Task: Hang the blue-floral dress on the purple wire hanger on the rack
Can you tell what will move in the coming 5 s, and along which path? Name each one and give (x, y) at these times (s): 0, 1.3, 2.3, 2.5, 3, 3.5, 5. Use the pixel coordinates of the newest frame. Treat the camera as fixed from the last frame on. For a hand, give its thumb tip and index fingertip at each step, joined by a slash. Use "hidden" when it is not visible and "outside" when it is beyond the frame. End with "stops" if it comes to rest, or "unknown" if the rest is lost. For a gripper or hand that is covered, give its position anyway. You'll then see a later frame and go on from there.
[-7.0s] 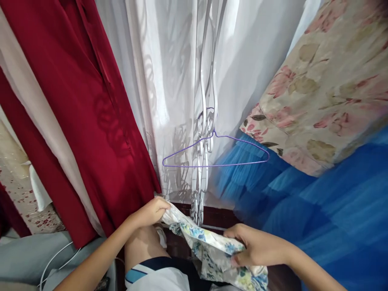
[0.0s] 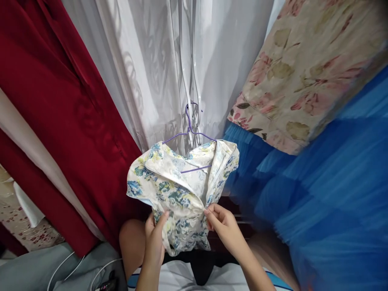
blue-floral white dress: (181, 198) (195, 191) (201, 193) (200, 206) (238, 244) (216, 196) (194, 201)
purple wire hanger: (191, 141) (191, 141) (191, 141) (191, 141) (191, 141) (191, 141) (156, 140)
right hand: (204, 211)/(209, 223) (201, 153)/(203, 164) (192, 218)/(196, 225) (200, 242)/(199, 229) (241, 219)/(233, 213) (223, 140)/(224, 144) (174, 155)/(176, 162)

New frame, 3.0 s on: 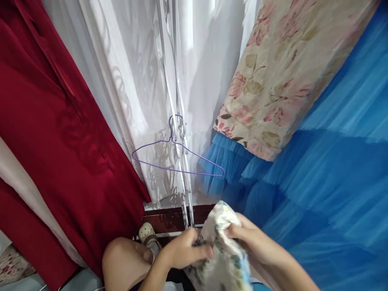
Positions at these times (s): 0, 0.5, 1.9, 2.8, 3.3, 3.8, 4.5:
blue-floral white dress: (223, 255) (202, 205) (180, 212) (164, 205) (184, 207) (190, 200) (209, 194)
purple wire hanger: (173, 154) (173, 154) (141, 151) (182, 147) (183, 148) stops
left hand: (212, 248)/(210, 235) (162, 196)/(165, 202) (151, 145)/(152, 152) unknown
right hand: (225, 227)/(218, 221) (206, 149)/(208, 152) (158, 165)/(161, 172) (222, 187)/(224, 159) (236, 177)/(227, 147) (185, 221)/(188, 232) (188, 224)/(191, 237)

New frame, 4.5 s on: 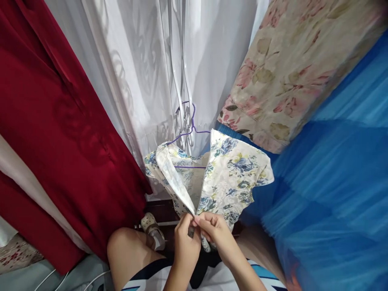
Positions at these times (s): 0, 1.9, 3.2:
blue-floral white dress: (215, 186) (214, 193) (233, 229)
left hand: (196, 225)/(199, 227) (168, 183)/(170, 186) (193, 239)/(183, 230)
right hand: (196, 214)/(198, 227) (229, 189)/(228, 198) (250, 201)/(253, 207)

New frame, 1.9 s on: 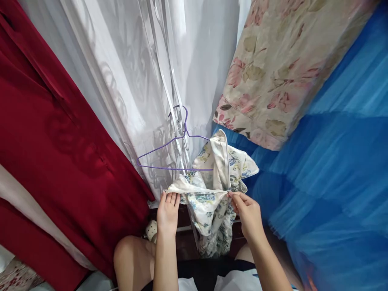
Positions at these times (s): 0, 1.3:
blue-floral white dress: (213, 198) (234, 239)
left hand: (165, 191)/(169, 193) (192, 253)/(183, 242)
right hand: (228, 192)/(228, 202) (250, 207)/(254, 212)

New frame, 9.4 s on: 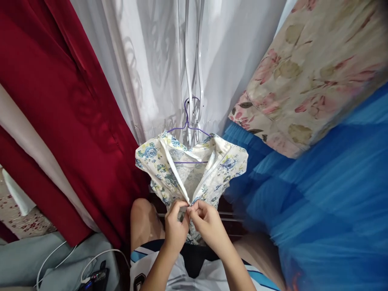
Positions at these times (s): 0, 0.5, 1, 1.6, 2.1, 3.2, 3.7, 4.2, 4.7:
blue-floral white dress: (191, 182) (190, 182) (190, 187) (200, 180) (209, 209) (190, 184) (190, 186) (194, 193) (132, 226)
purple wire hanger: (188, 136) (188, 136) (188, 136) (188, 136) (188, 136) (188, 136) (182, 130) (156, 120) (141, 157)
left hand: (189, 210)/(189, 209) (197, 217)/(199, 217) (192, 146)/(194, 148) (139, 158)/(144, 160) (204, 192)/(208, 192) (146, 157)/(147, 161) (160, 130)/(157, 121) (155, 124)/(151, 135) (190, 132)/(193, 136)
right hand: (188, 208)/(194, 218) (189, 145)/(193, 155) (192, 152)/(195, 160) (183, 194)/(187, 201) (199, 206)/(196, 197) (210, 146)/(207, 148) (221, 152)/(216, 150) (224, 128)/(210, 140) (193, 185)/(193, 148)

